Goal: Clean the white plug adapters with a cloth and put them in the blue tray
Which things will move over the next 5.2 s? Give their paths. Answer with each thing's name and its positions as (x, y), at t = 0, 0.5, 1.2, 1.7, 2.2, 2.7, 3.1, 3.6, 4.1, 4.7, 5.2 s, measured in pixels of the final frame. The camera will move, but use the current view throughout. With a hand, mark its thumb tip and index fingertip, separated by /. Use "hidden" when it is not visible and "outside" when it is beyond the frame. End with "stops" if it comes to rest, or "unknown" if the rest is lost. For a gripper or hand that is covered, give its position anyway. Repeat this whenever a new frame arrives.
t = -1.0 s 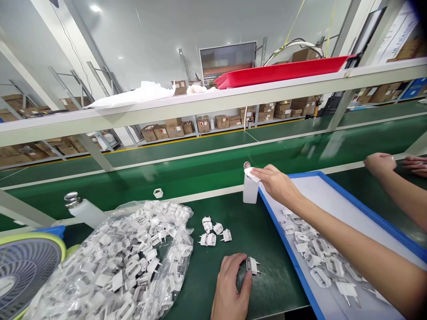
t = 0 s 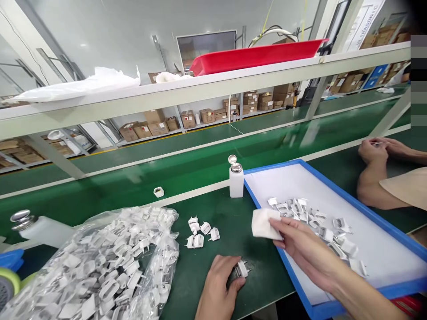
white cleaning cloth: (266, 224) (235, 171) (236, 170) (244, 166) (245, 172) (247, 161) (237, 169) (256, 244) (249, 273) (240, 261) (253, 282)
left hand: (243, 276)/(245, 260) (244, 279)/(245, 262) (243, 279)/(244, 262) (225, 206)/(233, 179) (226, 195)/(234, 171) (225, 216)/(227, 197) (227, 269)/(231, 257) (240, 285)/(234, 260) (236, 282)/(243, 268) (238, 282)/(242, 265) (239, 281)/(243, 266)
right hand: (270, 218)/(268, 226) (242, 173)/(231, 172) (246, 172)/(233, 167) (244, 168)/(243, 163) (240, 173)/(240, 170) (246, 162)/(247, 155) (238, 177)/(237, 172) (257, 237)/(250, 244) (263, 289)/(240, 275) (252, 275)/(233, 263) (265, 309)/(246, 284)

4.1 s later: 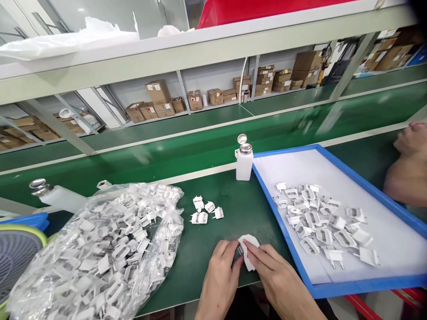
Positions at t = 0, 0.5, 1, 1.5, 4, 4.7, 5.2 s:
white cleaning cloth: (250, 250) (241, 239) (254, 259) (265, 274) hidden hidden (271, 271)
white plug adapter: (240, 251) (239, 248) (241, 252) (255, 254) (261, 264) (250, 254) (258, 254)
left hand: (236, 257)/(244, 245) (238, 257)/(244, 243) (240, 256)/(244, 244) (254, 266)/(250, 246) (261, 270)/(271, 287) (245, 254)/(258, 254) (259, 268)/(254, 247)
right hand: (262, 265)/(241, 251) (253, 252)/(234, 240) (262, 281)/(247, 260) (262, 277)/(253, 261) unknown

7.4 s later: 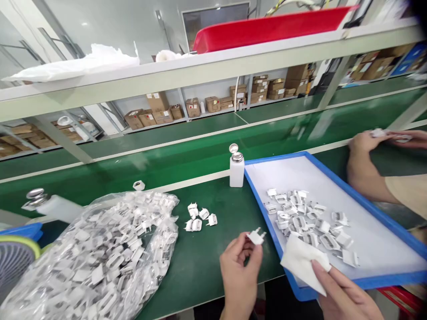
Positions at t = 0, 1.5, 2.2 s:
white cleaning cloth: (304, 261) (254, 267) (261, 253)
left hand: (260, 245)/(257, 236) (199, 232)/(204, 222) (221, 265)/(228, 260)
right hand: (309, 266)/(309, 263) (259, 259)/(251, 253) (261, 253)/(258, 242)

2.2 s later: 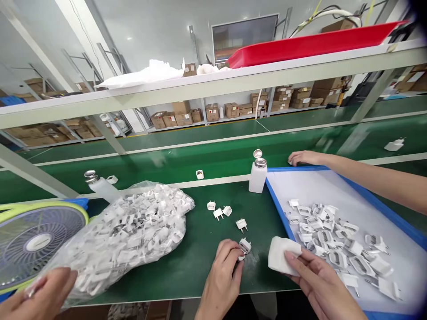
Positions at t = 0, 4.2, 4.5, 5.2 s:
white cleaning cloth: (284, 255) hidden (274, 178) (281, 258)
white plug adapter: (242, 252) (254, 270) (252, 266) (245, 265)
white plug adapter: (246, 244) (261, 274) (260, 270) (268, 246)
left hand: (239, 261)/(247, 257) (265, 280)/(254, 261) (260, 280)/(253, 258) (243, 274)/(244, 260)

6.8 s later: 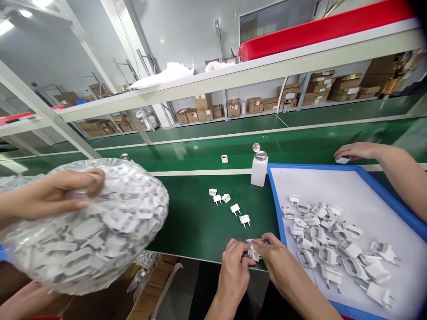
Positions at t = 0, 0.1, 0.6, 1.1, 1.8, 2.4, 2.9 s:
white cleaning cloth: (254, 247) (255, 247) (256, 247) (262, 261) (269, 263) (273, 279) (299, 299)
white plug adapter: (252, 253) (251, 253) (252, 254) (252, 254) (256, 260) (253, 258) (275, 277)
left hand: (242, 261)/(256, 252) (242, 261)/(257, 252) (243, 262)/(257, 252) (242, 262)/(256, 251) (244, 271)/(255, 257) (240, 267)/(256, 257) (286, 288)/(270, 271)
right hand: (265, 251)/(252, 256) (267, 256)/(251, 256) (268, 258)/(251, 255) (269, 287)/(252, 260) (261, 252)/(270, 272) (277, 273)/(266, 266) (313, 319)/(298, 296)

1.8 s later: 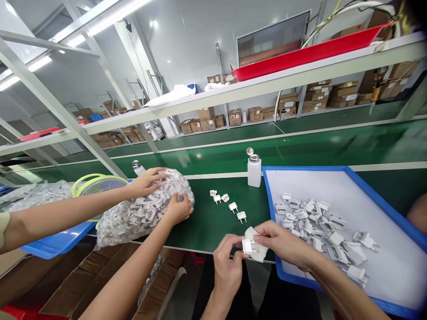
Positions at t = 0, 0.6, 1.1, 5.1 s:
white cleaning cloth: (257, 244) (259, 256) (278, 267) hidden
white plug adapter: (248, 246) (244, 241) (260, 254) hidden
left hand: (238, 256)/(247, 243) (234, 250)/(246, 239) (268, 260)/(258, 251) (380, 258)/(380, 245)
right hand: (250, 236)/(258, 252) (262, 250)/(255, 248) (290, 285)/(275, 263) unknown

